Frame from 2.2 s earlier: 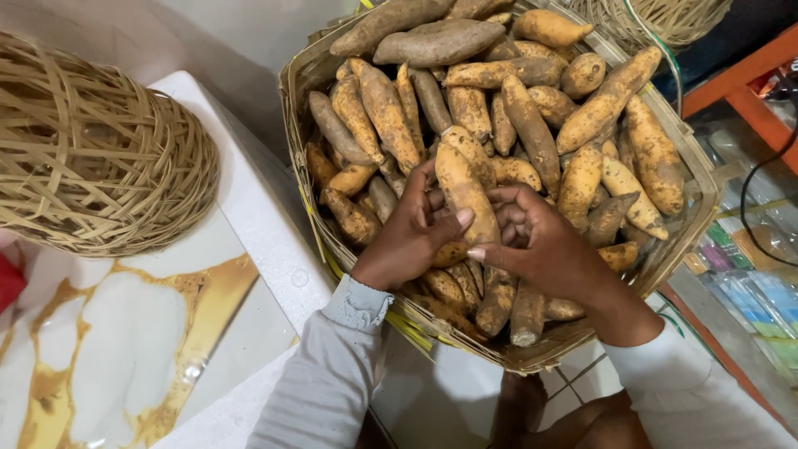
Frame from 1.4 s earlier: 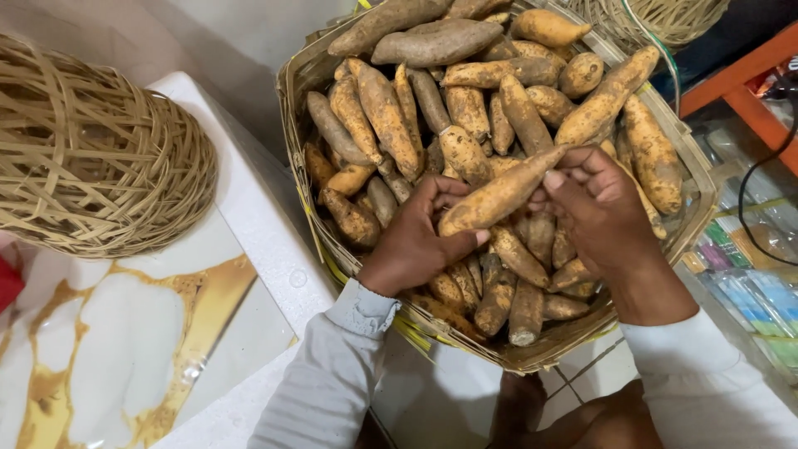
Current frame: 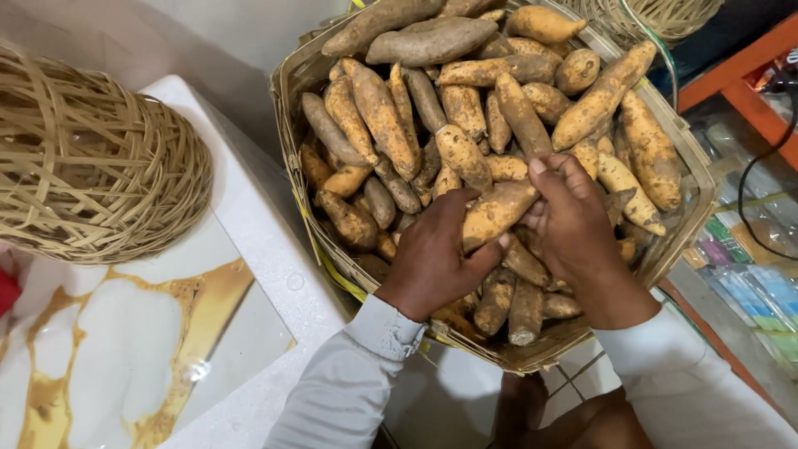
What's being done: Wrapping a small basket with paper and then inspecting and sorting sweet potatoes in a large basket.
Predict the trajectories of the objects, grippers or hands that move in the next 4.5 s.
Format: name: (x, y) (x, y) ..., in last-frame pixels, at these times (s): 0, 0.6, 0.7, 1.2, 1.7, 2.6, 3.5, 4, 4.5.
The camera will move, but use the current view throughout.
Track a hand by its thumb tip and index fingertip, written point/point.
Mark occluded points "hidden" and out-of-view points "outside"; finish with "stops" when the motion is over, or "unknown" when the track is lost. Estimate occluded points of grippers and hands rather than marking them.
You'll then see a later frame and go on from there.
tapered orange sweet potato: (500, 208) (487, 201) (486, 201) (487, 201) (487, 201) (484, 201) (485, 202) (487, 202) (503, 227)
left hand: (503, 241)/(483, 194) (496, 237)/(471, 197) (492, 230)/(471, 196) (498, 231)/(476, 196) (498, 229)/(476, 194) (494, 232)/(473, 202) (496, 236)/(474, 207) (490, 235)/(471, 210) (521, 259)/(502, 219)
right hand: (534, 165)/(530, 164) (499, 206)/(499, 158) (515, 194)/(506, 163) (495, 208)/(496, 160) (502, 203)/(500, 162) (502, 209)/(500, 170) (536, 167)/(519, 177) (552, 159)/(529, 188) (529, 176)/(490, 201)

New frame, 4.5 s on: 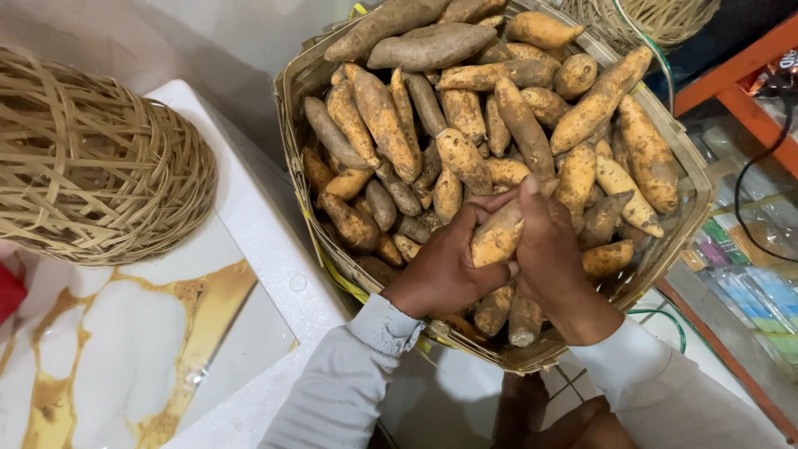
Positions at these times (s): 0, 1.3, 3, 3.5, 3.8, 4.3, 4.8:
tapered orange sweet potato: (504, 228) (495, 207) (470, 189) (472, 187) (471, 183) (477, 188) (493, 207)
left hand: (522, 260)/(502, 221) (507, 241)/(496, 218) (487, 218)/(465, 200) (491, 220)/(465, 198) (494, 221)/(463, 195) (493, 223)/(471, 202) (501, 244)/(493, 211)
right hand: (529, 178)/(491, 203) (520, 197)/(508, 177) unknown

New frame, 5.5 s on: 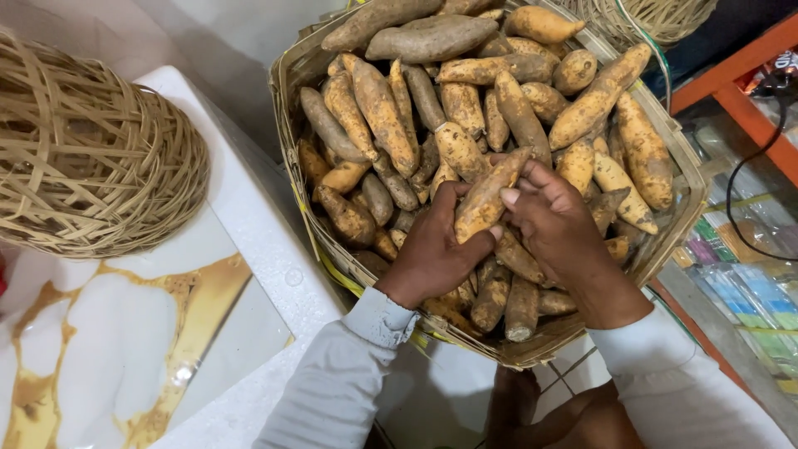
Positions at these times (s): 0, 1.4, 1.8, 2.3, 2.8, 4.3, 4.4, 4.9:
right hand: (505, 195)/(497, 173) (498, 207)/(496, 169) (503, 201)/(498, 168) (512, 192)/(502, 170) (523, 181)/(524, 159) (511, 199)/(505, 174) (498, 211)/(497, 172) (514, 196)/(501, 167)

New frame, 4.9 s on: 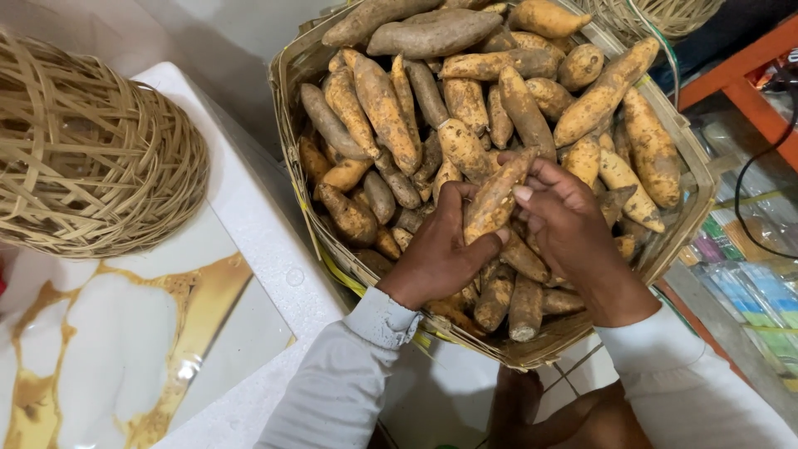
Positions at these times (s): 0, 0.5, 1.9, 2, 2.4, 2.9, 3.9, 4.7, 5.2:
left hand: (508, 235)/(486, 198) (506, 234)/(484, 199) (497, 227)/(478, 198) (499, 232)/(478, 199) (495, 217)/(481, 202) (498, 214)/(492, 210) (488, 211)/(492, 210) stops
right hand: (519, 193)/(505, 164) (514, 202)/(509, 168) (557, 163)/(558, 150) (558, 155)/(543, 157) (516, 184)/(512, 160) (521, 191)/(504, 161) (522, 197)/(508, 164) (512, 190)/(510, 179) (519, 185)/(507, 165)

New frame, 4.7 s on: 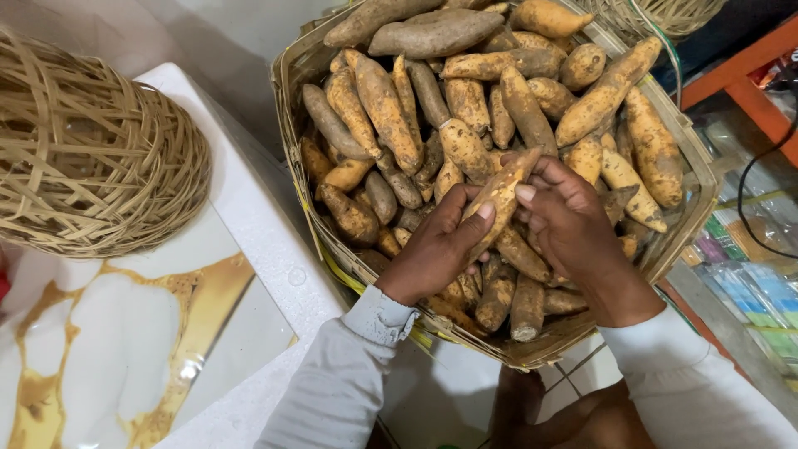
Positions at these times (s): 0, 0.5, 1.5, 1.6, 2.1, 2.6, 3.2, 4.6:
right hand: (512, 190)/(510, 179) (519, 185)/(508, 165) (525, 187)/(518, 168) (528, 194)/(522, 179) (525, 186)/(528, 170) (526, 169)/(522, 194) (540, 161)/(530, 186) (518, 194)/(514, 174)

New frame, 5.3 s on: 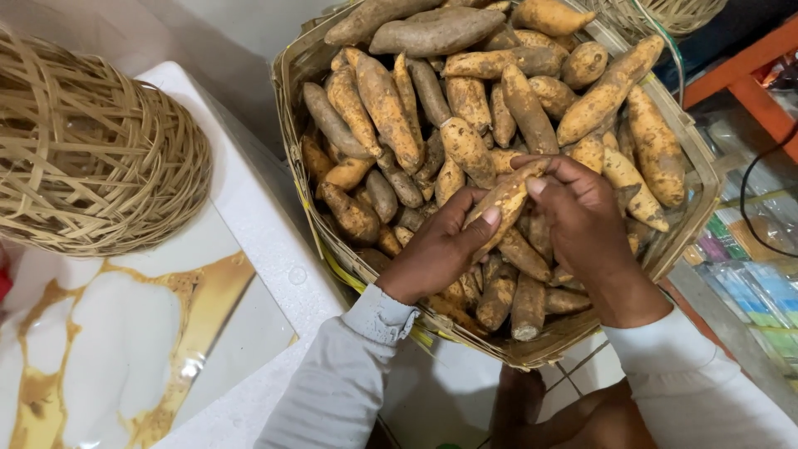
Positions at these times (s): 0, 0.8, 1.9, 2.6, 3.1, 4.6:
right hand: (528, 186)/(520, 170) (537, 172)/(520, 166) (539, 183)/(528, 154) (522, 195)/(522, 157) (531, 190)/(529, 161) (539, 185)/(531, 160)

